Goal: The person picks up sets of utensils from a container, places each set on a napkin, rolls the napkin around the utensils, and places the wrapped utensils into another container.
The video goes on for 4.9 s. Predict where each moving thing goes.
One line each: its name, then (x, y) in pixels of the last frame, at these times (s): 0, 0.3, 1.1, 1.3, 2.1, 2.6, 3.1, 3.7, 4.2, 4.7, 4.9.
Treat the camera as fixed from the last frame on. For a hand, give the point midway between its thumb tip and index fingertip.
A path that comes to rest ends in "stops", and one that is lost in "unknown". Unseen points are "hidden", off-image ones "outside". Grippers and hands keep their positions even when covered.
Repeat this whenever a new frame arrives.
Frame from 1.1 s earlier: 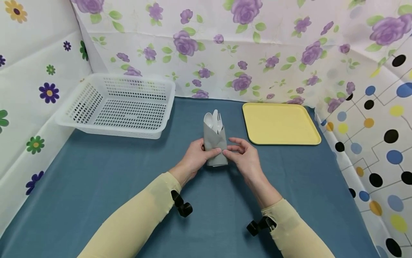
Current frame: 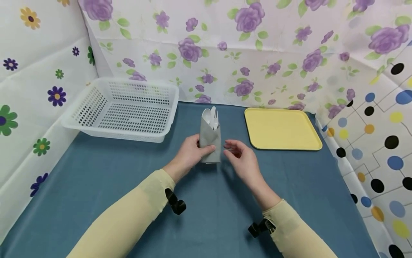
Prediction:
white utensils wrapped in gray napkin: (210, 136) (206, 132) (188, 119) (180, 115) (156, 105) (148, 104) (146, 105) (151, 108) (155, 112) (160, 116) (160, 116)
left hand: (211, 143) (206, 139) (187, 126) (180, 122) (157, 113) (151, 111) (147, 111) (150, 113) (154, 117) (157, 123) (158, 124)
right hand: (221, 146) (220, 145) (206, 147) (201, 147) (180, 146) (169, 146) (165, 144) stops

